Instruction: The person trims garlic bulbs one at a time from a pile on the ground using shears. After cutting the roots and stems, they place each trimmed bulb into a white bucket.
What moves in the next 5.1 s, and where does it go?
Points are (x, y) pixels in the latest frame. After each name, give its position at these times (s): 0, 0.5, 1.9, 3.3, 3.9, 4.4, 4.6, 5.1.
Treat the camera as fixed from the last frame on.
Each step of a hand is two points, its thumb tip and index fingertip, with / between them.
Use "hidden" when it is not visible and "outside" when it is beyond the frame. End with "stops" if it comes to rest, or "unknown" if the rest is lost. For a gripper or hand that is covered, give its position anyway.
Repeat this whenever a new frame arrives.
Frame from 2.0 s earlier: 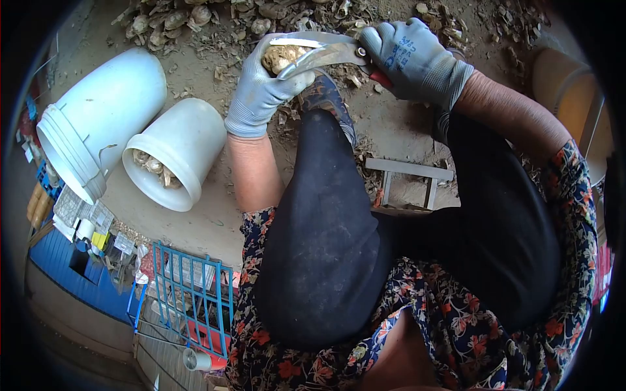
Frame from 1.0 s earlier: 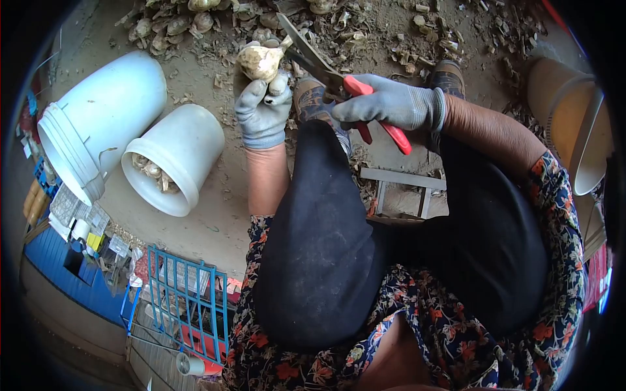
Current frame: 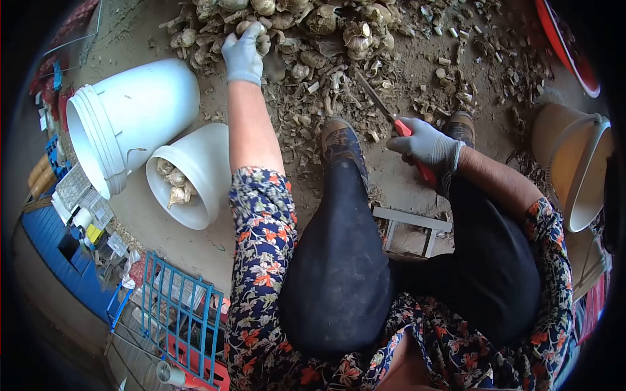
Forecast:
red-handled shears: (391, 118) (365, 94) (367, 106) (380, 106) (385, 115) (409, 108) (399, 110) (404, 105)
garlic bulb: (254, 37) (298, 71) (314, 99) hidden hidden hidden hidden hidden
garlic bulb: hidden hidden hidden (288, 91) (319, 105) (167, 200) hidden hidden
left hand: (261, 23)/(250, 22) (312, 74)/(293, 56) (340, 109)/(275, 69) (295, 106)/(286, 72) (332, 125)/(322, 85) (181, 195)/(163, 195) (226, 106)/(219, 95) (307, 77)/(293, 61)
right hand: (388, 146)/(397, 143) (368, 117)/(377, 97) (374, 127)/(384, 113) (380, 127)/(389, 111) (399, 131)/(401, 107) (412, 119)/(420, 113) (406, 125)/(413, 115) (405, 126)/(417, 114)

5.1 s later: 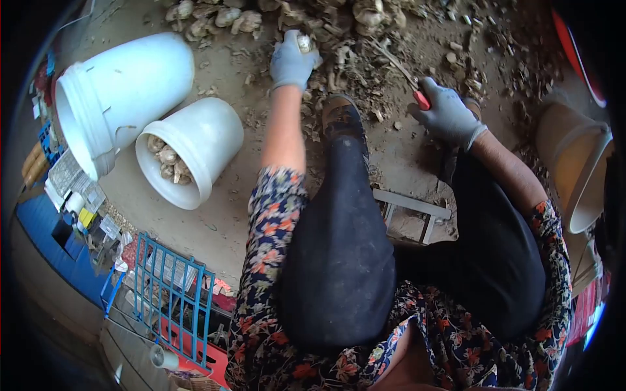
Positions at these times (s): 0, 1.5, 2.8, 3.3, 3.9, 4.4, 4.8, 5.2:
red-handled shears: (414, 85) (406, 92) (401, 95) (388, 80) (402, 97) (410, 92) (396, 81) (382, 76)
garlic bulb: (250, 21) (277, 43) hidden hidden hidden hidden hidden hidden
garlic bulb: hidden hidden (277, 65) (320, 63) (321, 79) hidden hidden hidden
garlic bulb: (228, 17) (228, 17) (228, 17) (228, 17) (228, 17) (228, 17) (269, 42) (337, 53)
left hand: (311, 51)/(297, 34) (292, 44)/(260, 41) (296, 64)/(266, 58) (344, 84)/(318, 41) (333, 94)/(324, 59) (232, 35)/(228, 19) (268, 51)/(257, 36) (334, 68)/(307, 35)
right hand: (414, 107)/(427, 96) (410, 112)/(421, 100) (405, 112)/(413, 103) (400, 102)/(405, 71) (406, 114)/(415, 103) (412, 111)/(424, 100) (400, 100)/(410, 87) (392, 95)/(400, 69)

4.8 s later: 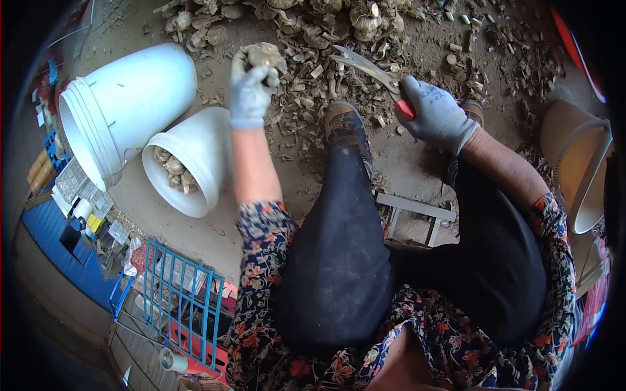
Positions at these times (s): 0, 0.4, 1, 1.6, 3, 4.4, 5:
red-handled shears: (395, 87) (380, 83) (394, 82) (408, 98) (402, 62) (396, 85) (424, 102)
garlic bulb: (263, 59) (308, 64) (328, 68) (318, 73) hidden hidden hidden
garlic bulb: hidden hidden hidden hidden (309, 27) (338, 68) (153, 211)
left hand: (266, 62)/(255, 46) (330, 79)/(303, 46) (351, 78)/(319, 53) (329, 81)/(315, 60) (333, 41)/(296, 7) (364, 93)/(339, 51) (160, 201)/(143, 204)
right hand: (399, 106)/(410, 92) (391, 102)/(398, 75) (399, 102)/(408, 90) (397, 117)/(413, 103) (399, 87)/(410, 68) (404, 105)/(412, 82) (424, 119)/(435, 110)

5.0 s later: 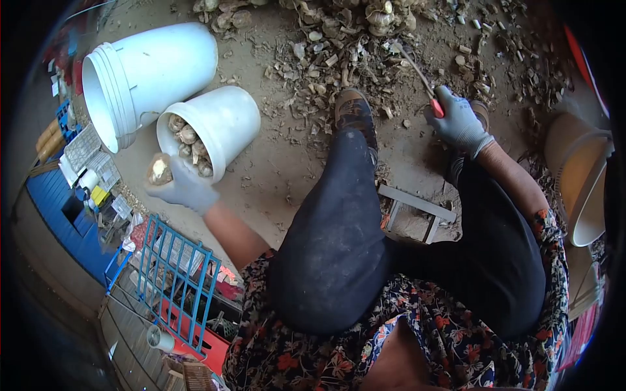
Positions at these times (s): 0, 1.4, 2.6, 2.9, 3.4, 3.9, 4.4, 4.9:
red-handled shears: (430, 95) (421, 82) (403, 71) (423, 77) (430, 68) (406, 43) (414, 76) (413, 67)
garlic bulb: hidden (320, 35) (337, 51) (222, 93) hidden hidden hidden hidden
garlic bulb: hidden hidden hidden hidden outside (349, 3) (332, 18) (353, 42)
left hand: (168, 161)/(151, 163) (334, 54)/(332, 30) (364, 74)/(338, 35) (244, 93)/(227, 82) outside (364, 20)/outside (331, 37)/(311, 6) (369, 60)/(350, 21)
right hand: (429, 110)/(440, 104) (418, 101)/(423, 89) (415, 88)/(421, 69) (429, 92)/(438, 85) (431, 84)/(443, 79) (409, 61)/(421, 50) (416, 98)/(429, 84) (419, 84)/(430, 62)

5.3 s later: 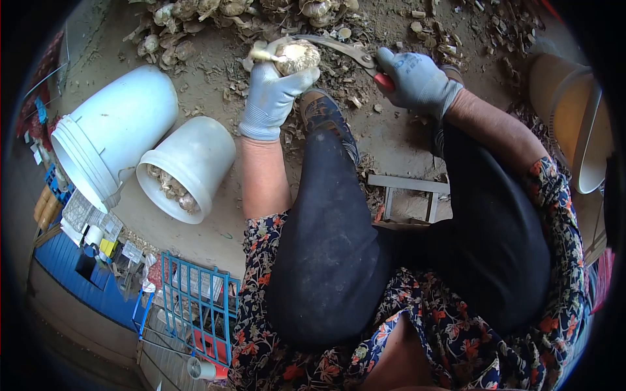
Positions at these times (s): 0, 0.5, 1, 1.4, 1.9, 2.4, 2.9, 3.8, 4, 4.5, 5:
red-handled shears: (367, 61) (346, 86) (364, 75) (375, 71) (352, 77) (368, 58) (366, 63) (373, 88) (353, 89) (376, 80) (358, 73)
garlic bulb: (295, 58) (263, 79) (162, 195) (169, 196) (169, 196) (169, 196) (169, 196) (169, 196) (169, 196) hidden hidden
garlic bulb: hidden hidden (232, 3) (234, 1) (235, 38) (264, 58) (294, 69) (296, 90) (317, 96) (158, 186) hidden
garlic bulb: hidden hidden hidden hidden hidden (215, 44) (215, 44) (215, 44) (215, 44) (215, 44) (230, 55)
left hand: (316, 73)/(301, 40) (295, 83)/(252, 64) (177, 177)/(155, 186) (250, 9)/outside (257, 47)/(240, 27) (291, 61)/(252, 44) (310, 91)/(290, 43) (304, 107)/(314, 76) (336, 110)/(333, 84) (165, 187)/(147, 182) (241, 58)/(232, 49)
right hand: (375, 79)/(386, 66) (353, 112)/(360, 85) (368, 104)/(377, 98) (375, 98)/(385, 87) (350, 105)/(363, 97) (362, 88)/(373, 84) (381, 77)/(376, 41) (382, 110)/(386, 85) (364, 108)/(363, 80) (377, 103)/(389, 94) (360, 90)/(374, 78)

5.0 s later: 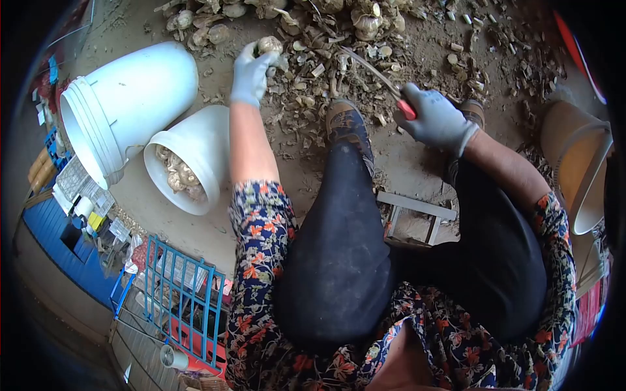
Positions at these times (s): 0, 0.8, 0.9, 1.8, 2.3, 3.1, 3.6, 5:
red-handled shears: (396, 95) (386, 74) (398, 83) (402, 87) (384, 79) (382, 59) (376, 89) (356, 59)
garlic bulb: (269, 48) (328, 60) (309, 57) hidden hidden hidden hidden hidden
garlic bulb: (218, 34) (218, 34) (218, 34) (218, 34) (274, 43) (316, 49) (312, 59) hidden
left hand: (279, 54)/(270, 42) (337, 72)/(321, 48) (324, 66)/(306, 42) (159, 116)/(144, 107) (285, 51)/(263, 34) (333, 58)/(305, 36) (323, 69)/(316, 44) (300, 68)/(274, 36)
right hand: (397, 111)/(410, 102) (395, 93)/(404, 83) (398, 98)/(409, 87) (401, 111)/(412, 100) (388, 97)/(400, 87) (393, 79)/(400, 66) (378, 113)/(390, 94) (376, 80)/(374, 52)

